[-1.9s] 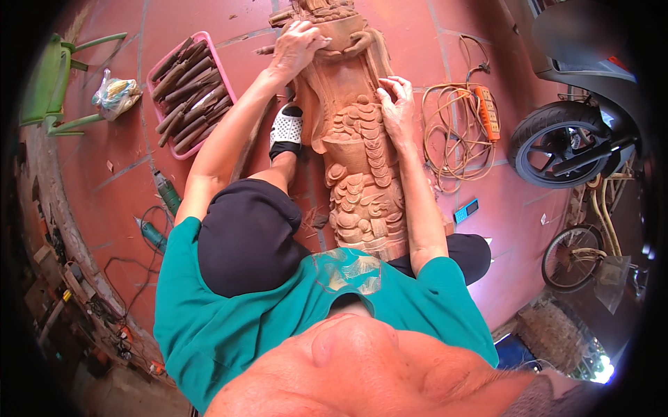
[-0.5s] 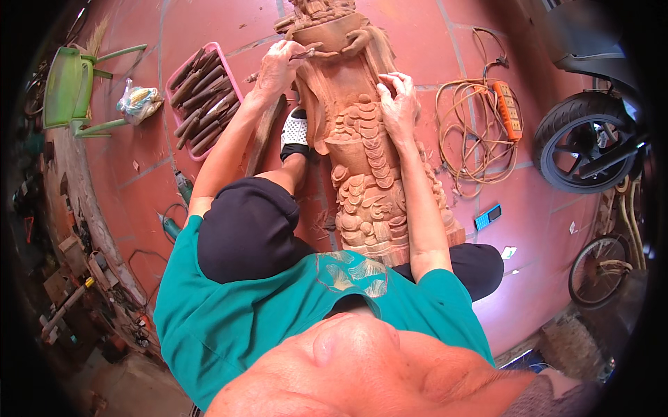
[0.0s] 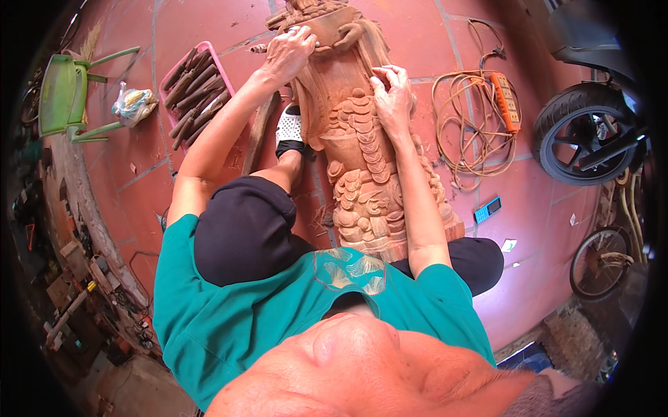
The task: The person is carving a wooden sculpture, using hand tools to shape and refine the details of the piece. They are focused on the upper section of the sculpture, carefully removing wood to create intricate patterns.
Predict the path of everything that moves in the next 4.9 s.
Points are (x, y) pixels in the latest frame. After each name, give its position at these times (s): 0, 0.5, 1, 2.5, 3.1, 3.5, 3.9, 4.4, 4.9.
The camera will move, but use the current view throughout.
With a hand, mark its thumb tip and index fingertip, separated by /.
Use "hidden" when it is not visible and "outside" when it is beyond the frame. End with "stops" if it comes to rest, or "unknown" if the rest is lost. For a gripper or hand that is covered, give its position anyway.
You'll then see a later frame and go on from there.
small wooden-handled carving chisel: (282, 47) (290, 49) (284, 45) (297, 53) (282, 52) (282, 39) (282, 27) (280, 36) (284, 40)
left hand: (308, 44)/(309, 40) (311, 48)/(310, 44) (315, 41)/(313, 41) (321, 44)/(319, 41) (313, 46)/(310, 42) (316, 37)/(310, 34) (310, 26)/(304, 21) (317, 31)/(312, 32) (317, 36)/(314, 36)

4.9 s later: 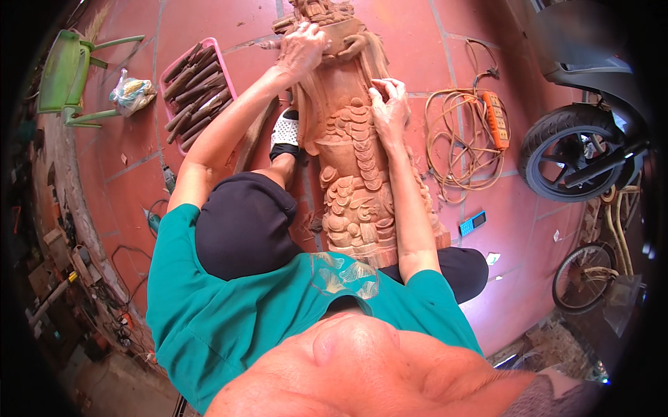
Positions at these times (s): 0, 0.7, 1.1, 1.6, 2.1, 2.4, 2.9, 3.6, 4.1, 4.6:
small wooden-handled carving chisel: (291, 44) (297, 41) (302, 46) (303, 36) (305, 27) (314, 43) (303, 58) (323, 91) (382, 51) (360, 54)
left hand: (323, 44)/(321, 43) (324, 38)/(323, 36) (327, 41)/(324, 41) (332, 31)/(330, 30) (334, 22)/(330, 22) (340, 39)/(338, 37) (329, 48)/(329, 48) (322, 72)/(329, 72) (327, 76)/(322, 62) (328, 79)/(322, 68)
right hand: (372, 92)/(376, 84) (375, 92)/(378, 84) (375, 90)/(378, 83) (372, 92)/(375, 84) (371, 92)/(374, 84) (374, 92)/(378, 84) (375, 91)/(379, 82) (331, 80)/(328, 73) (364, 39)/(364, 44) (336, 42)/(343, 40)

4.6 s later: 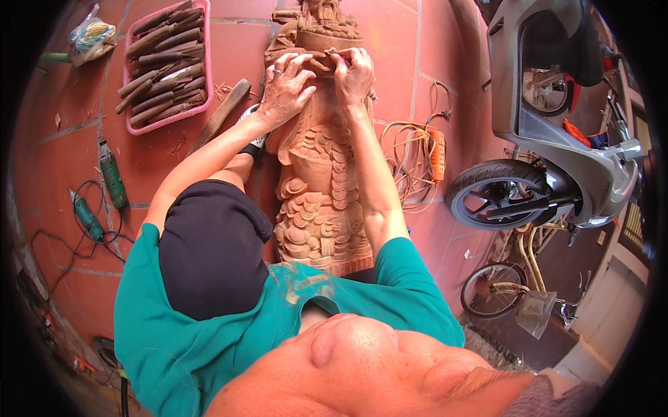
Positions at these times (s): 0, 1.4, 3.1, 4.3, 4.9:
small wooden-handled carving chisel: (352, 74) (357, 73) (349, 59) (357, 70) (349, 55)
right hand: (335, 54)/(342, 55) (340, 54)/(346, 57) (329, 43)/(336, 45) (331, 51)/(337, 53) (324, 43)/(326, 44)

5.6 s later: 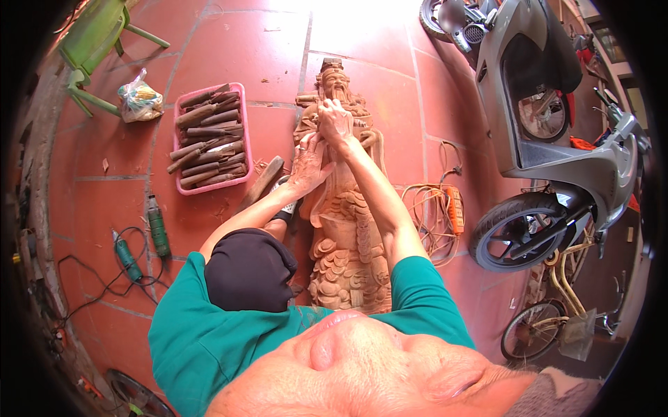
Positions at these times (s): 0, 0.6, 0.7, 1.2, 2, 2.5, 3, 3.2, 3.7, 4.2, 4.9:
small wooden-handled carving chisel: (339, 119) (341, 124) (347, 127) (352, 126) (351, 133) (364, 150) (358, 131) (368, 142) (364, 143) (366, 143) (364, 137)
right hand: (323, 116)/(322, 114) (320, 126)/(323, 124) (325, 128)/(328, 126) (332, 128)/(336, 124) (333, 127)/(334, 125) (351, 137)/(351, 137) (341, 122)/(343, 121) (349, 131)/(352, 131) (347, 129)/(349, 130) (348, 129)/(350, 130) (343, 124)/(347, 125)

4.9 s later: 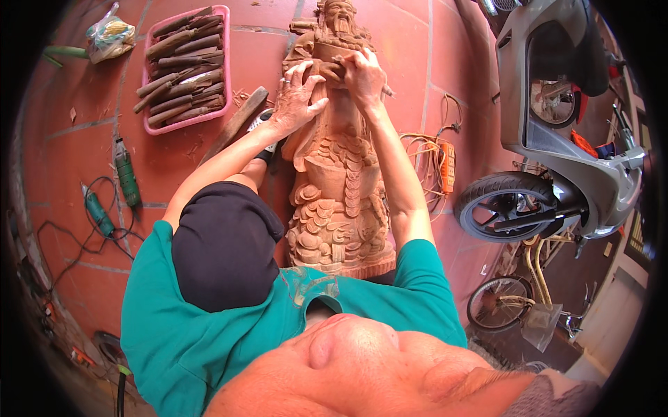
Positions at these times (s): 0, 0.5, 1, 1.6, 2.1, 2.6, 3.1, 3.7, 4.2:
small wooden-handled carving chisel: (365, 76) (365, 77) (367, 84) (367, 71) (363, 69) (363, 69) (383, 112) (384, 107) (386, 107)
right hand: (344, 59)/(348, 60) (343, 58)/(349, 60) (349, 62)/(354, 63) (351, 54)/(355, 55) (348, 52)/(354, 54) (348, 52)/(353, 56) (375, 95)/(376, 98) (381, 93)/(381, 97) (383, 93)/(382, 95)

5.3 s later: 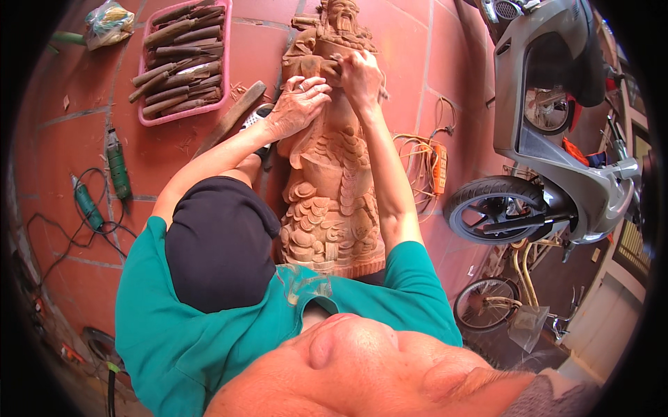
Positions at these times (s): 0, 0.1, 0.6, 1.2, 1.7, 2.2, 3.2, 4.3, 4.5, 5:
small wooden-handled carving chisel: (362, 77) (367, 83) (361, 79) (361, 77) (366, 84) (363, 83) (354, 66) (355, 59) (361, 63) (376, 74)
right hand: (341, 58)/(347, 59) (345, 64)/(351, 65) (340, 57)/(346, 59) (344, 55)/(349, 57) (348, 64)/(354, 66) (344, 63)/(350, 65) (336, 49)/(341, 52) (338, 46)/(339, 48) (327, 47)/(325, 46) (354, 58)/(357, 62)

